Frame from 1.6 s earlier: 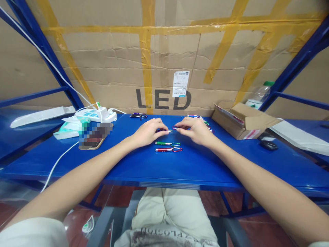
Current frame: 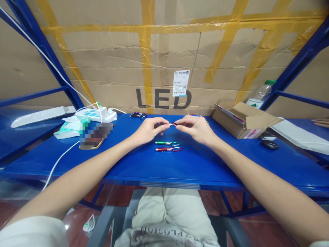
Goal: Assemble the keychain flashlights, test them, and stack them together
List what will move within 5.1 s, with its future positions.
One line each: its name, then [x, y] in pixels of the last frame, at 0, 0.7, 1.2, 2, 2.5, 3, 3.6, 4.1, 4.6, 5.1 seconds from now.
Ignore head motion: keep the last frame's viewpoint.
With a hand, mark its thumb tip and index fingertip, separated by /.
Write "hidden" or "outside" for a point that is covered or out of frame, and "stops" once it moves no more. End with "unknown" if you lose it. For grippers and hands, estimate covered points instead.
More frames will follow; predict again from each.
red keychain flashlight: [165, 150] [165, 150] [165, 150] [165, 150] [165, 150] [176, 122] [177, 128] stops
purple keychain flashlight: [166, 125] [166, 127] [163, 135] stops
purple flashlight end cap with clip: [174, 124] [173, 127] [171, 135] [173, 137] hidden hidden hidden hidden hidden hidden
left hand: [171, 126]/[170, 127] [169, 127]/[168, 129] [168, 135]/[167, 135] [165, 133]/[164, 134] [161, 125]/[161, 127] [157, 111]/[161, 119] [149, 103]/[161, 114] [143, 101]/[161, 113] [144, 99]/[163, 112] [144, 100]/[165, 112]
right hand: [176, 127]/[173, 125] [177, 129]/[172, 127] [175, 135]/[172, 136] [175, 134]/[173, 135] [164, 152]/[162, 151] [177, 123]/[175, 123] [175, 130]/[173, 132] [175, 130]/[172, 132] [175, 128]/[172, 131] [174, 128]/[173, 131]

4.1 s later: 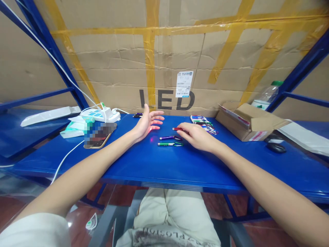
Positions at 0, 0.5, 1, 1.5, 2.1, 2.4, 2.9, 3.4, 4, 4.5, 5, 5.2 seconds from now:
red keychain flashlight: [180, 129] [181, 127] [181, 128] [180, 129] [173, 143] [172, 148] [171, 151] stops
green keychain flashlight: [166, 144] [166, 144] [166, 144] [166, 144] [166, 144] [166, 144] [166, 144] [168, 145] [179, 126] [179, 129] stops
left hand: [146, 102]/[164, 114] [148, 100]/[166, 113] [148, 100]/[168, 112] [150, 101]/[169, 114] [154, 104]/[165, 116] [156, 105]/[166, 116] [156, 106]/[166, 116] [157, 105]/[166, 116] [154, 103]/[166, 113] stops
right hand: [178, 131]/[175, 133] [178, 129]/[175, 132] [177, 129]/[176, 132] [177, 130]/[175, 134] [169, 147]/[172, 145] [169, 153]/[172, 149] [169, 143]/[165, 144] [169, 145]/[168, 146] [178, 127]/[174, 129] [177, 129]/[174, 131] stops

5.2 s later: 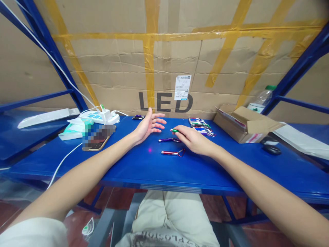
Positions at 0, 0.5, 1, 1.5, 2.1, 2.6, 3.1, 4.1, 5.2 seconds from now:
green keychain flashlight: [177, 131] [177, 131] [177, 131] [178, 131] [178, 131] [178, 131] [178, 132] [177, 134] [175, 140]
left hand: [152, 105]/[166, 116] [151, 105]/[166, 116] [148, 103]/[168, 113] [148, 104]/[168, 113] [148, 104]/[169, 115] [148, 104]/[170, 115] [149, 104]/[170, 115] [148, 105]/[169, 115] [162, 113]/[165, 120]
right hand: [176, 133]/[173, 136] [176, 133]/[173, 136] [176, 133]/[174, 136] [176, 133]/[173, 135] [176, 133]/[172, 136] [176, 134]/[170, 133] [176, 134]/[171, 134] [176, 137]/[171, 137] [173, 143]/[168, 141]

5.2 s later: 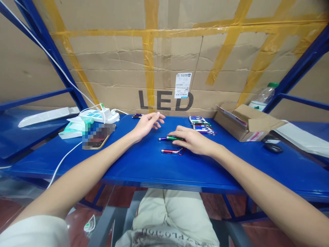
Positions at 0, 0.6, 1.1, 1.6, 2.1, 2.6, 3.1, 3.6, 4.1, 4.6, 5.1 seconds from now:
green keychain flashlight: [175, 139] [173, 146] stops
purple keychain flashlight: [165, 139] [167, 138] [167, 140] [167, 135] [171, 131] [174, 130] [176, 130] stops
left hand: [162, 112]/[165, 119] [168, 136]/[166, 136] [168, 141]/[166, 139] [172, 138]/[169, 135] [170, 133]/[170, 132] [170, 131]/[169, 130] [163, 112]/[164, 116] [151, 102]/[164, 112] [151, 103]/[165, 113] stops
right hand: [173, 142]/[168, 139] [172, 147]/[173, 146] [173, 139]/[173, 141] [173, 139]/[172, 140] [176, 133]/[175, 137] stops

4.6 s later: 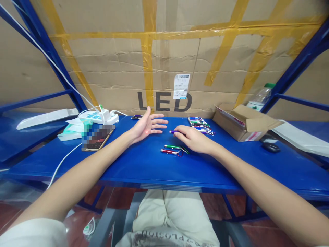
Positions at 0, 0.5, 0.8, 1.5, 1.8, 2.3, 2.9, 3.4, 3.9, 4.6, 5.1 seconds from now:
red keychain flashlight: [169, 152] [169, 152] [169, 152] [169, 152] [169, 152] [169, 152] [172, 147] [169, 144] [167, 143] [167, 143] [163, 140]
green keychain flashlight: [173, 147] [173, 147] [173, 147] [173, 147] [173, 147] [173, 147] [173, 144] [171, 143] [168, 141] [166, 141] [163, 138]
purple keychain flashlight: [176, 132] [176, 133] [177, 132] [176, 132] [176, 134] [172, 141] [170, 141] [169, 140] [165, 139] [165, 138] [162, 136]
left hand: [151, 105]/[165, 116] [150, 104]/[165, 116] [151, 105]/[166, 116] [151, 105]/[166, 117] [162, 114]/[165, 120] [175, 142]/[172, 139] [173, 147]/[171, 142] [171, 145]/[170, 140] [170, 145]/[169, 139] [171, 145]/[169, 140] [167, 141]/[167, 137]
right hand: [174, 132]/[172, 136] [174, 132]/[173, 136] [174, 133]/[173, 136] [174, 132]/[172, 135] [174, 137]/[171, 136] [175, 141]/[173, 141] [178, 138]/[174, 137] [182, 146]/[181, 144] [176, 141]/[173, 141] [175, 138]/[171, 137] [178, 135]/[175, 135]

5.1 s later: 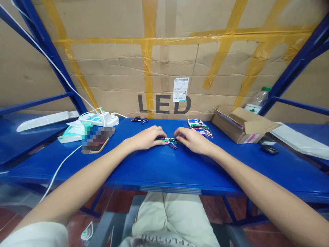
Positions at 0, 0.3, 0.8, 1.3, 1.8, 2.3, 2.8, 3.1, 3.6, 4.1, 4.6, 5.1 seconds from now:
red keychain flashlight: [163, 142] [153, 135] [134, 127] [135, 124] stops
green keychain flashlight: [163, 140] [154, 133] [136, 125] [137, 123] [138, 122] stops
purple keychain flashlight: [162, 139] [154, 132] [136, 123] [138, 121] [139, 120] stops
left hand: [167, 143]/[167, 139] [156, 136]/[156, 133] [136, 127]/[137, 126] [138, 123]/[140, 122] [139, 123]/[139, 121] [138, 122]/[135, 121] [138, 122]/[135, 122] [136, 122]/[136, 122] [138, 123]/[138, 121] [154, 130]/[152, 131] [155, 132]/[153, 133] [156, 133]/[154, 134]
right hand: [178, 137]/[174, 137] [177, 137]/[175, 137] [177, 138]/[175, 138] [177, 139]/[175, 139] [177, 139]/[175, 139] [177, 139]/[175, 139] [177, 139]/[175, 139] [177, 139]/[175, 139] [184, 131]/[181, 131] [203, 129]/[200, 128] [201, 135]/[198, 131] [200, 135]/[197, 132]

